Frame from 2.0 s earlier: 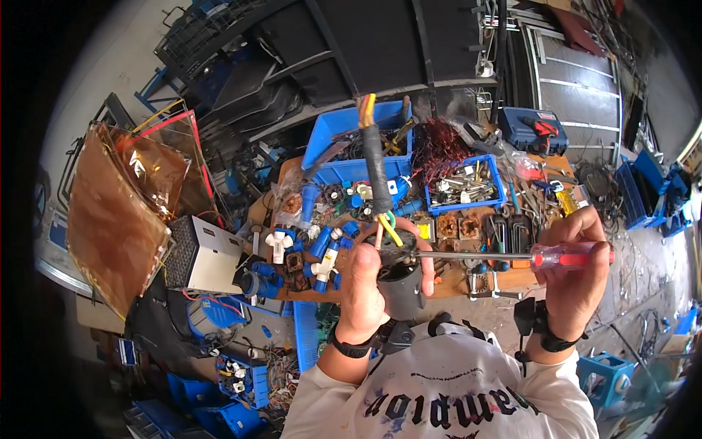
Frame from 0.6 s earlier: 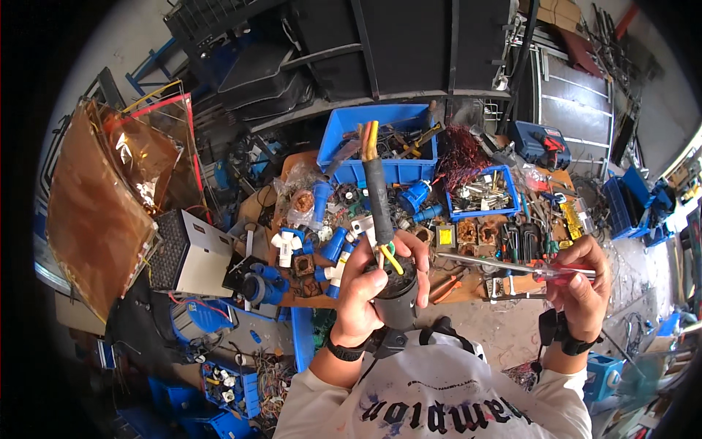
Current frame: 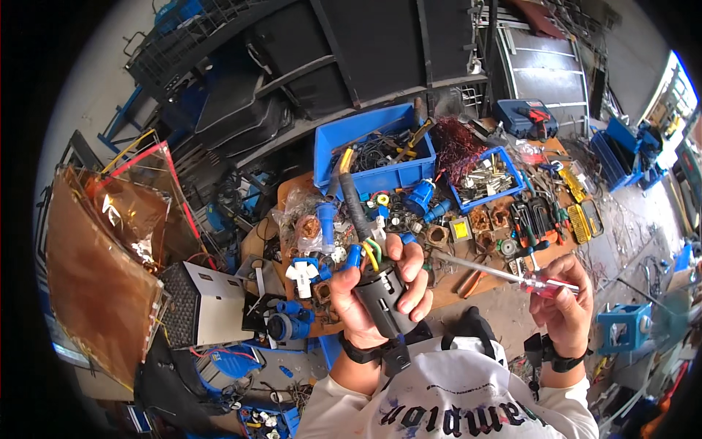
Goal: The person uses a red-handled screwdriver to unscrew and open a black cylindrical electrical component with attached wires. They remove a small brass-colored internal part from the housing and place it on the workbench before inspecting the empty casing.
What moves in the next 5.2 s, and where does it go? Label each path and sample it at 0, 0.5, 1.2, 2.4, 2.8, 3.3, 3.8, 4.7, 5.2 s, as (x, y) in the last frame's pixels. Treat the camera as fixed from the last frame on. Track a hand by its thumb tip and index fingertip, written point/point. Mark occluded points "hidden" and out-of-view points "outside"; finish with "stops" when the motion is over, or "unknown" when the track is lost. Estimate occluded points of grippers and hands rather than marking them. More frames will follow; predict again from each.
black cylindrical plug with cable stub: (384, 299) (393, 275) (418, 252) (383, 211) (384, 218) (391, 242) (447, 219) (543, 235) (559, 231)
red-handled screwdriver: (509, 277) (482, 228) (486, 220) (488, 229) (496, 238) (491, 250) (537, 226) (579, 253) (593, 253)
left hand: (343, 269)/(392, 256) (390, 269)/(401, 235) (445, 257)/(407, 212) (406, 211)/(380, 193) (401, 213)/(390, 196) (368, 222)/(398, 208) (414, 192)/(458, 183) (527, 212)/(537, 204) (559, 216)/(549, 207)
right hand: (563, 289)/(551, 272) (520, 274)/(508, 250) (517, 260)/(504, 240) (514, 266)/(504, 250) (521, 273)/(511, 259) (519, 280)/(511, 266) (565, 252)/(553, 241) (603, 268)/(591, 253) (614, 266)/(604, 256)

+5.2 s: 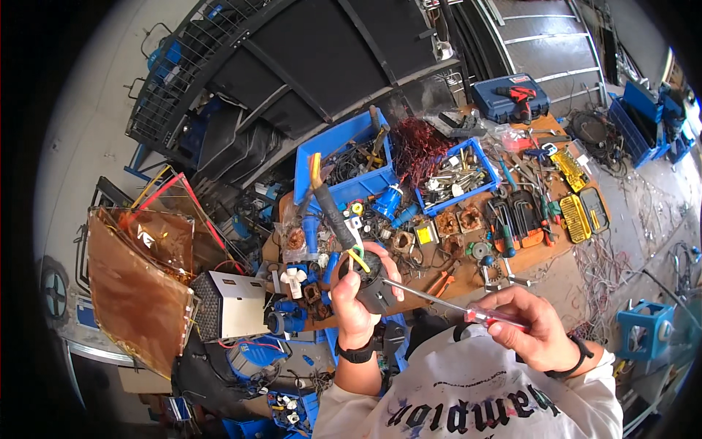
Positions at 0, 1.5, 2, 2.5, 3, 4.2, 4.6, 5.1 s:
black cylindrical plug with cable stub: (372, 285) (321, 313) (292, 301) (279, 305) (266, 317) (259, 319) (262, 322) (255, 323)
red-handled screwdriver: (455, 307) (359, 316) (318, 313) (283, 316) (259, 334) (265, 337) (257, 335) (251, 409)
left hand: (349, 275)/(382, 252) (321, 306)/(330, 299) (289, 297)/(303, 289) (268, 287)/(289, 287) (251, 296)/(274, 296) (244, 304)/(266, 301) (246, 307)/(268, 304) (241, 308)/(261, 305)
right hand: (493, 330)/(483, 310) (374, 328)/(372, 312) (331, 328)/(326, 309) (296, 337)/(288, 317) (264, 363)/(266, 344) (278, 363)/(270, 352) (265, 361)/(267, 343) (260, 414)/(249, 401)

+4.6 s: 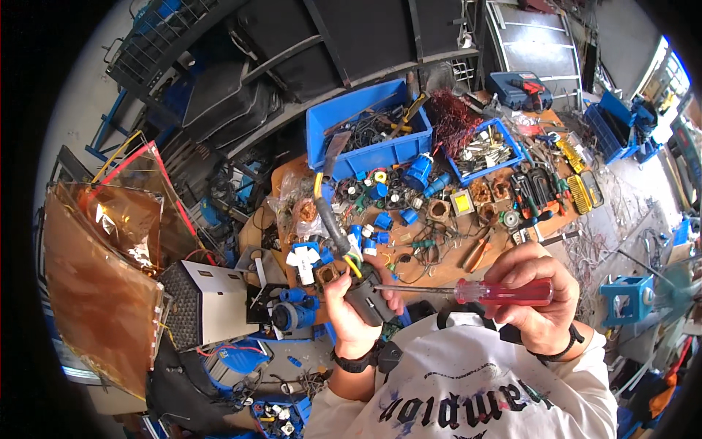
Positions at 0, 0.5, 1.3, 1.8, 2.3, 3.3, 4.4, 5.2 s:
black cylindrical plug with cable stub: (369, 295) (341, 303) (349, 302) (376, 294) (488, 266) (572, 246) (592, 241) (591, 253)
red-handled screwdriver: (461, 291) (624, 342) (635, 332) (539, 256) (582, 239) (633, 222) (649, 218) (644, 228)
left hand: (335, 275)/(375, 264) (313, 282)/(347, 272) (322, 281)/(357, 273) (346, 272)/(384, 263) (459, 247)/(486, 232) (563, 232)/(558, 218) (586, 231)/(578, 211) (586, 246)/(577, 223)
right hand: (499, 324)/(512, 285) (562, 391)/(582, 364) (552, 392)/(579, 355) (588, 268)/(589, 240) (620, 258)/(622, 229) (650, 239)/(653, 227) (663, 237)/(667, 224) (655, 241)/(662, 228)

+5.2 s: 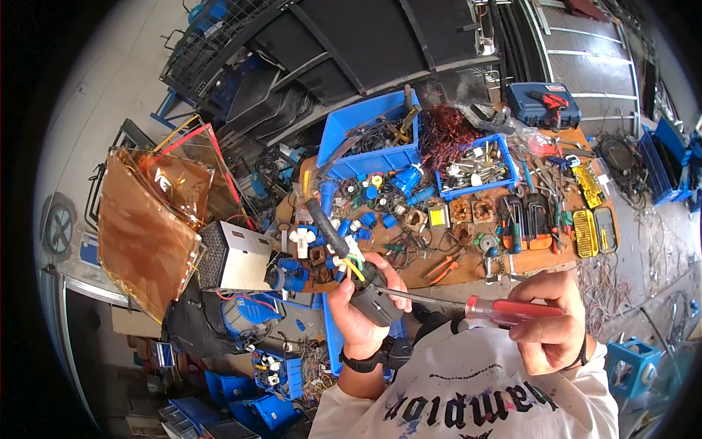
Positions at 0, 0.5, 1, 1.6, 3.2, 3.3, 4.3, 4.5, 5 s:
black cylindrical plug with cable stub: (373, 296) (372, 296) (375, 300) (365, 305) (358, 309) (358, 309) (360, 301) (361, 298) (353, 292)
red-handled screwdriver: (467, 307) (469, 301) (468, 304) (459, 305) (446, 311) (446, 312) (445, 300) (445, 297) (431, 285)
left hand: (340, 283)/(380, 263) (341, 285)/(379, 263) (344, 288)/(383, 264) (334, 291)/(371, 270) (328, 298)/(364, 277) (328, 298)/(364, 277) (333, 291)/(365, 268) (332, 288)/(365, 265) (331, 279)/(357, 262)
right hand: (506, 337)/(511, 326) (516, 323)/(514, 319) (521, 336)/(545, 304) (506, 317)/(515, 295) (484, 331)/(484, 315) (485, 331)/(483, 319) (479, 313)/(475, 293) (481, 313)/(476, 293) (467, 298)/(456, 277)

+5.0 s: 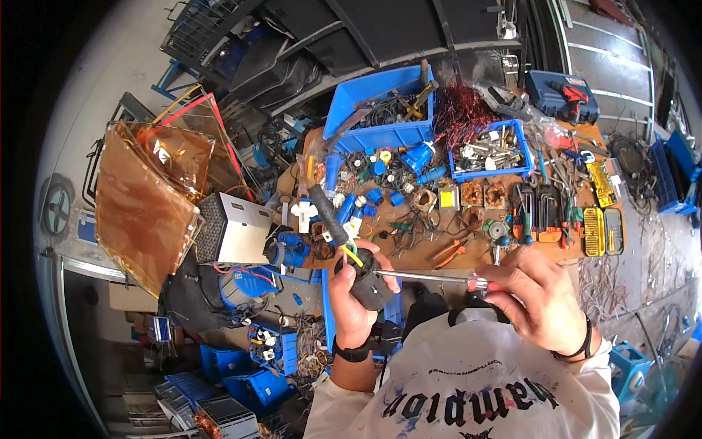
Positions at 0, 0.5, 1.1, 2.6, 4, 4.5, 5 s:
black cylindrical plug with cable stub: (366, 281) (337, 235) (308, 205) (298, 215) (297, 213) (295, 217) (290, 216)
red-handled screwdriver: (456, 280) (405, 243) (347, 218) (338, 233) (334, 243) (323, 246) (319, 248)
left hand: (344, 266)/(372, 247) (325, 218)/(350, 213) (302, 191)/(324, 191) (292, 200)/(314, 198) (290, 191)/(311, 196) (286, 198)/(312, 199) (283, 207)/(309, 201)
right hand: (493, 297)/(485, 274) (430, 266)/(427, 242) (356, 235)/(360, 218) (352, 252)/(348, 233) (340, 267)/(348, 246) (328, 270)/(337, 248) (323, 273)/(329, 249)

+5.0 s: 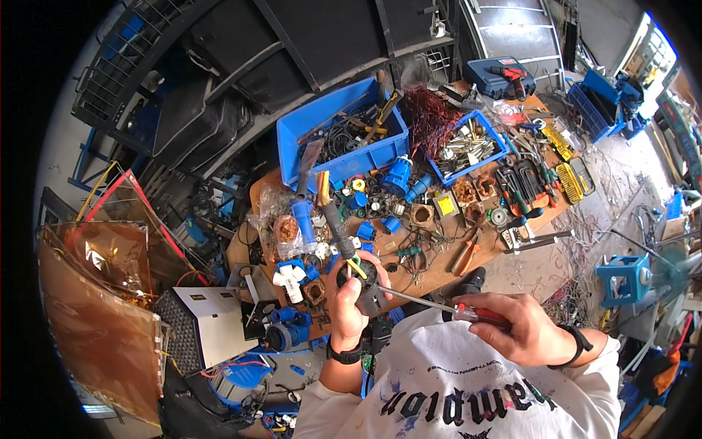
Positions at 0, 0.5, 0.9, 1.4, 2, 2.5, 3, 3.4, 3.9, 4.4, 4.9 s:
black cylindrical plug with cable stub: (364, 290) (357, 286) (369, 285) (367, 278) (363, 289) (360, 290) (350, 293) (348, 297) stops
red-handled screwdriver: (448, 308) (440, 304) (448, 301) (449, 286) (450, 307) (457, 305) (454, 309) (450, 309) stops
left hand: (353, 281)/(375, 259) (346, 279)/(364, 254) (363, 276)/(377, 257) (353, 267)/(373, 251) (336, 278)/(368, 254) (332, 290)/(364, 260) (327, 300)/(355, 266) (323, 304)/(352, 269) stops
right hand: (476, 331)/(464, 301) (472, 321)/(454, 301) (473, 319)/(456, 299) (480, 304)/(471, 284) (484, 334)/(505, 320) (505, 335)/(508, 312) (503, 330)/(513, 305) (502, 342)/(509, 300) (492, 349)/(504, 302) (483, 349)/(496, 304) (490, 345)/(498, 302)

